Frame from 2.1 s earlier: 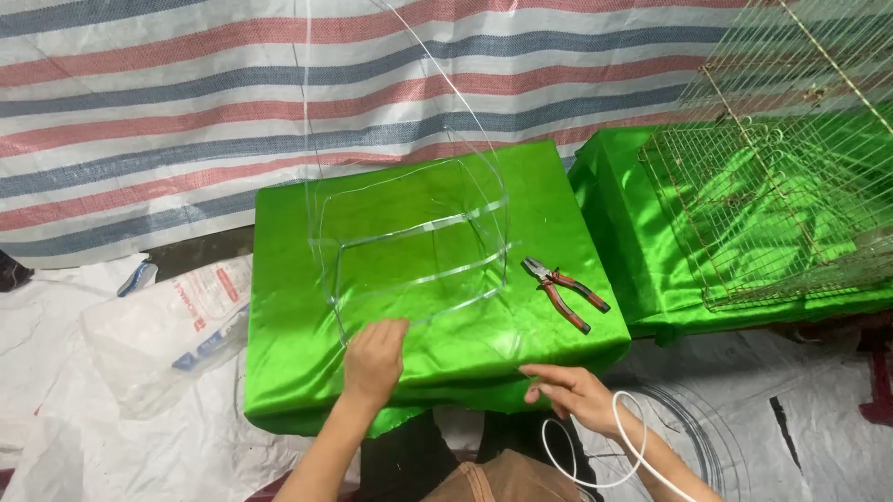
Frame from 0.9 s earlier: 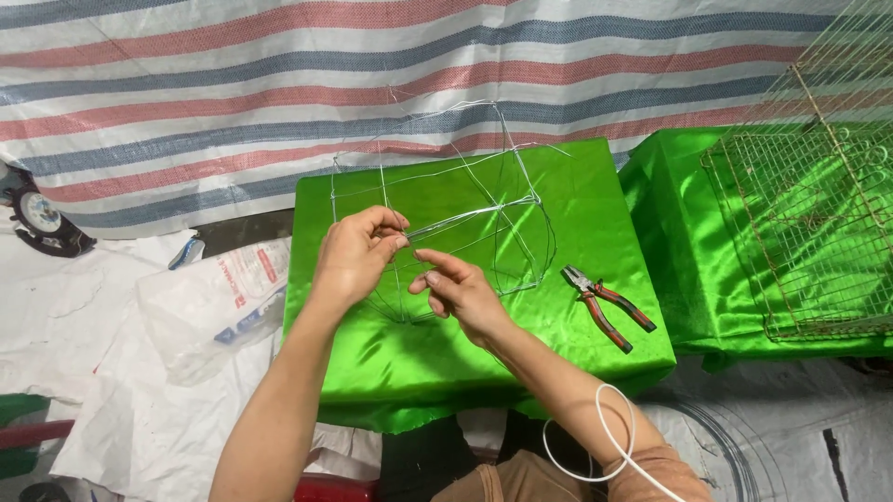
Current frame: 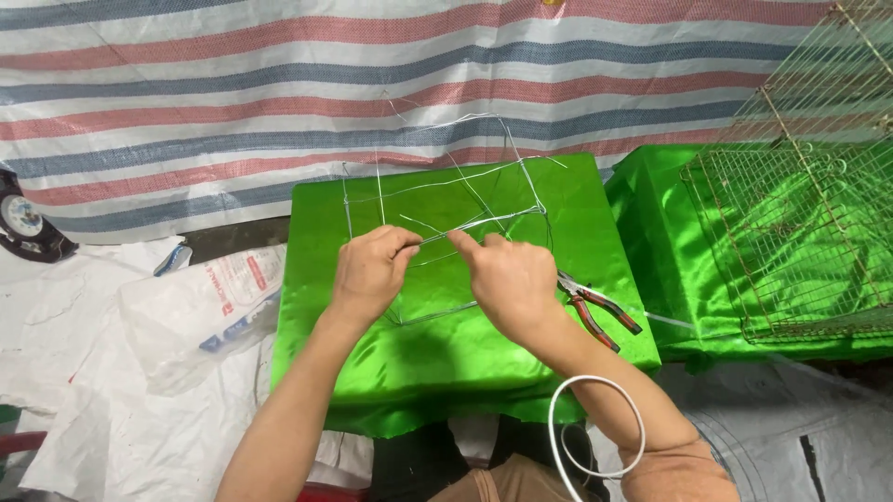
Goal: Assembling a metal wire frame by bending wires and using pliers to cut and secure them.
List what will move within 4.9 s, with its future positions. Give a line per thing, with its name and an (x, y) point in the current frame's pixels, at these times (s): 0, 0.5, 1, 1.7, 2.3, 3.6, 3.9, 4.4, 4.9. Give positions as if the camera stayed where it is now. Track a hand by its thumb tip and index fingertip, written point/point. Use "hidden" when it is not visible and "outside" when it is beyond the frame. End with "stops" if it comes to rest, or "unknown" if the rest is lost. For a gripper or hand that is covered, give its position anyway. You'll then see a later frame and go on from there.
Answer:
left hand: (410, 246)/(420, 239) (409, 245)/(420, 246) (401, 257)/(413, 248) (397, 259)/(418, 260) (397, 261)/(417, 254) (425, 281)/(418, 278) (423, 267)/(418, 268) (423, 271)/(416, 274) (432, 279)/(427, 259)
right hand: (485, 250)/(456, 241) (439, 218)/(447, 233) (426, 216)/(440, 230) (429, 227)/(430, 226) (430, 222)/(438, 229) (417, 225)/(438, 233) (426, 243)/(444, 252) (449, 240)/(447, 247) (459, 263)/(461, 277)

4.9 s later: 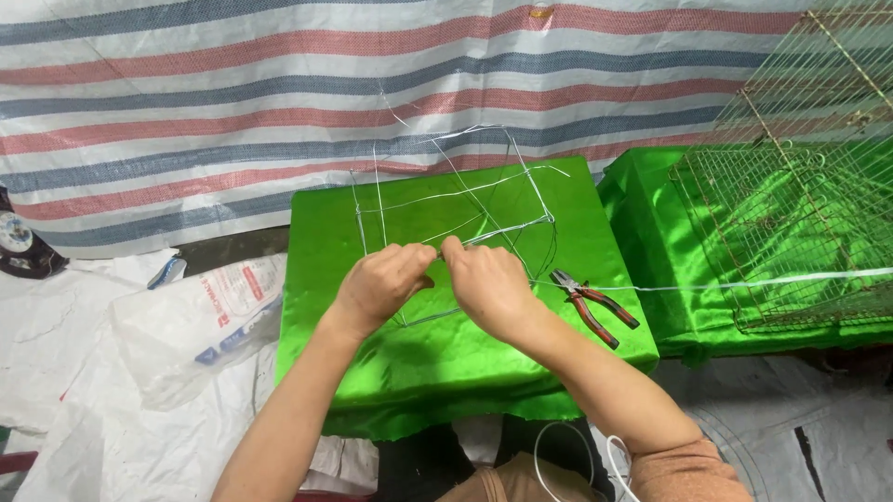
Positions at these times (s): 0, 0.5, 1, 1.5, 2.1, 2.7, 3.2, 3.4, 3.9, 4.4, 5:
silver wire frame: (453, 216) (462, 222) (461, 225) (463, 221) (466, 220) (474, 219) (491, 214) (487, 212) (484, 213) (486, 209) (499, 208)
left hand: (434, 277)/(429, 257) (443, 295)/(438, 252) (440, 305)/(438, 267) (452, 270)/(438, 274) (449, 260)/(438, 233) (442, 268)/(448, 262) (430, 285)/(423, 281) (431, 281)/(428, 278) (442, 265)/(436, 262) (442, 255)/(439, 261) (451, 260)/(451, 262)
right hand: (461, 259)/(463, 273) (448, 274)/(433, 270) (443, 287)/(423, 273) (439, 291)/(432, 282) (447, 290)/(432, 269) (454, 289)/(440, 267) (450, 295)/(435, 276) (453, 285)/(437, 267) (463, 282)/(455, 280) (475, 270)/(466, 280) (461, 294)/(454, 273)

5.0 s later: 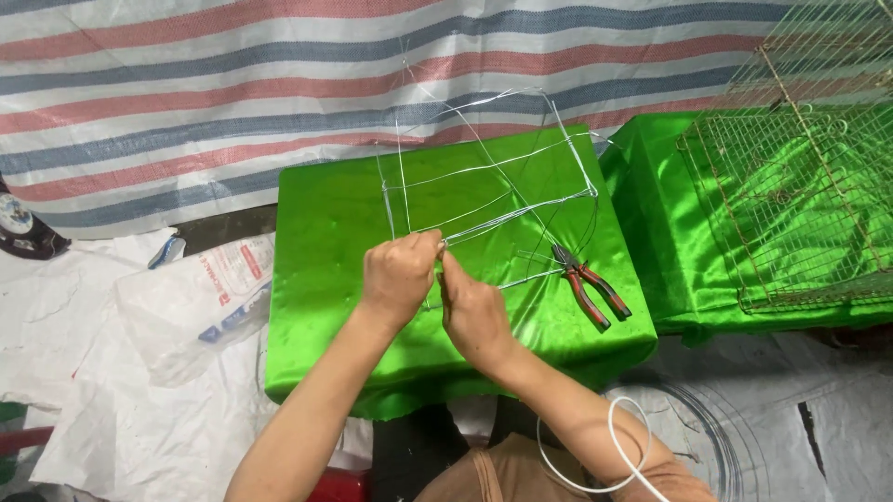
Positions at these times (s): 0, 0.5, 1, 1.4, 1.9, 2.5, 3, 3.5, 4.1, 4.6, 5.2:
red and black pliers: (585, 282) (585, 282) (583, 274) (617, 292) (491, 316) (473, 314) (472, 317) (551, 270) (526, 249) (504, 303) (485, 290)
left hand: (434, 242)/(435, 244) (429, 245)/(436, 235) (417, 241)/(433, 228) (424, 250)/(436, 228) (435, 253)/(449, 237) (433, 256)/(444, 245) (436, 259)/(450, 249) (436, 247)/(444, 221) (433, 241)/(443, 220) (429, 255)/(439, 230) (423, 257)/(430, 231)
right hand: (445, 278)/(438, 256) (436, 274)/(422, 273) (575, 292)/(589, 288) (624, 309)/(622, 316) (500, 379)/(461, 334) (486, 365)/(446, 337) (480, 366)/(483, 357) (565, 272)/(553, 268) (547, 253)/(530, 230) (523, 353)/(482, 325) (512, 339)/(473, 321)

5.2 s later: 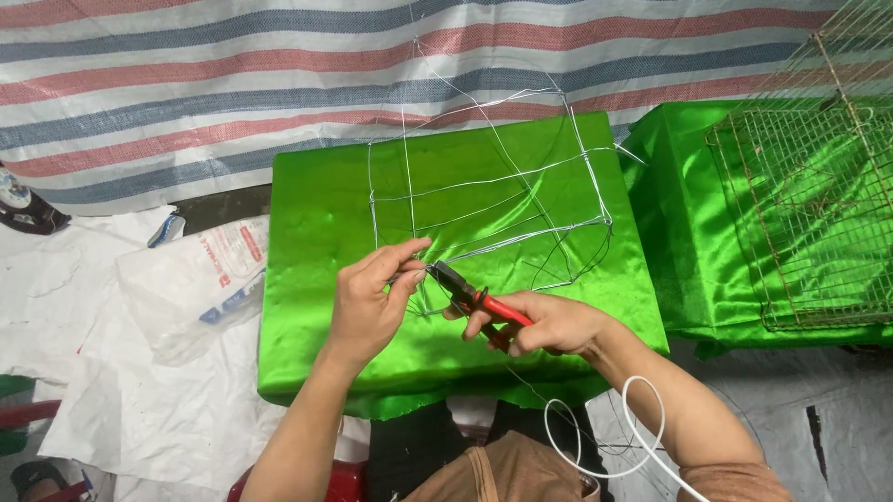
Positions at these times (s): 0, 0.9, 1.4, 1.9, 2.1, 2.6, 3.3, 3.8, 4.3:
silver wire frame: (486, 195) (487, 194) (488, 187) (494, 192) (494, 190) (482, 195) (462, 197) (466, 194) (476, 191)
red and black pliers: (486, 307) (490, 303) (516, 323) (598, 310) (639, 280) (547, 307) (547, 307) (547, 307) (597, 279)
left hand: (419, 269)/(427, 241) (428, 268)/(439, 251) (427, 263)/(430, 243) (461, 314)/(427, 288) (460, 289)/(415, 264) (460, 276)/(434, 268) (438, 268)/(424, 259) (441, 270)/(438, 259) (442, 274)/(438, 258)
right hand: (512, 361)/(471, 339) (505, 361)/(488, 355) (531, 386)/(505, 367) (585, 327)/(573, 316) (607, 304)/(616, 295) (580, 276)/(574, 280) (491, 238)/(453, 252) (441, 272)/(434, 241) (583, 300)/(602, 296)

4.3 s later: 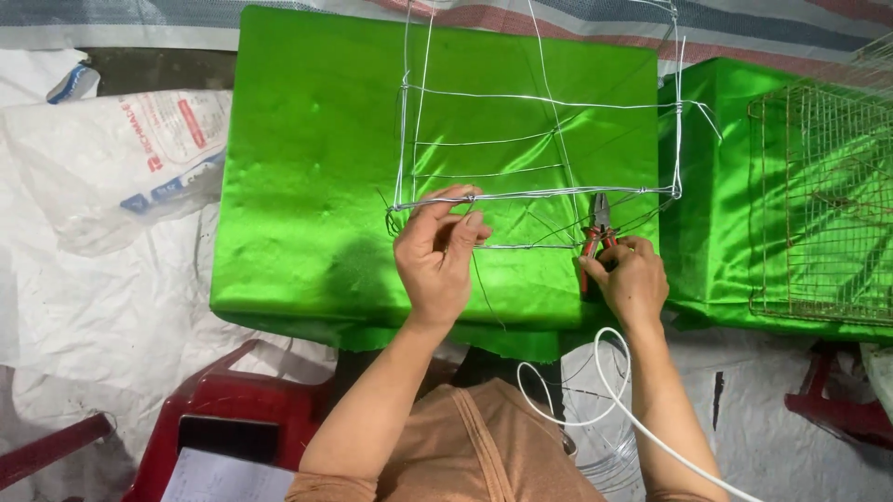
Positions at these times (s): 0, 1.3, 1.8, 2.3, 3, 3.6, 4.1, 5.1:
silver wire frame: (541, 119) (546, 124) (556, 147) (582, 147) (584, 145) (584, 144) (589, 138) (588, 146)
red and black pliers: (599, 243) (605, 279) (567, 343) (523, 342) (511, 335) (515, 341) (514, 334) (555, 327)
left hand: (474, 216)/(471, 196) (491, 232)/(501, 210) (501, 258)/(528, 234) (493, 254)/(525, 243) (487, 249)/(515, 243) (489, 246)/(520, 244) (493, 241)/(523, 230) (485, 249)/(493, 235)
right hand: (585, 263)/(605, 262) (619, 352)/(562, 305) (592, 407)/(539, 378) (557, 379)/(528, 383) (539, 362)/(522, 378) (552, 371)/(528, 384) (547, 360)/(480, 339) (589, 394)/(541, 352)

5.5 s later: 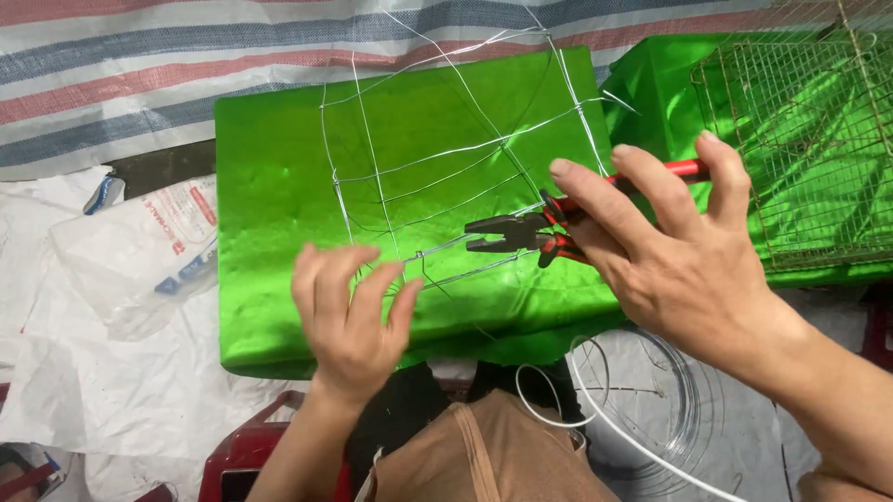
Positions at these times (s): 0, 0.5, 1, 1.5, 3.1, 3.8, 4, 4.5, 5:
silver wire frame: (460, 156) (462, 169) (451, 163) (459, 171) (461, 176) (458, 161) (463, 183) (460, 182) (465, 194)
red and black pliers: (565, 227) (465, 190) (450, 162) (403, 171) (393, 173) (681, 161) (657, 205) (586, 250) (586, 272)
left hand: (421, 280)/(396, 268) (426, 279)/(444, 261) (427, 290)/(453, 272) (428, 303)/(438, 318) (437, 294)/(432, 245) (414, 298)/(403, 275) (404, 299)/(393, 273) (430, 240)/(421, 243) (445, 243)/(443, 245)
right hand: (573, 219)/(582, 218) (525, 182)/(426, 220) (527, 141)/(425, 243) (472, 160)/(410, 197) (450, 185)/(438, 206) (673, 171)/(665, 166) (626, 222)/(633, 214) (588, 251)/(590, 249) (431, 264)/(421, 251)

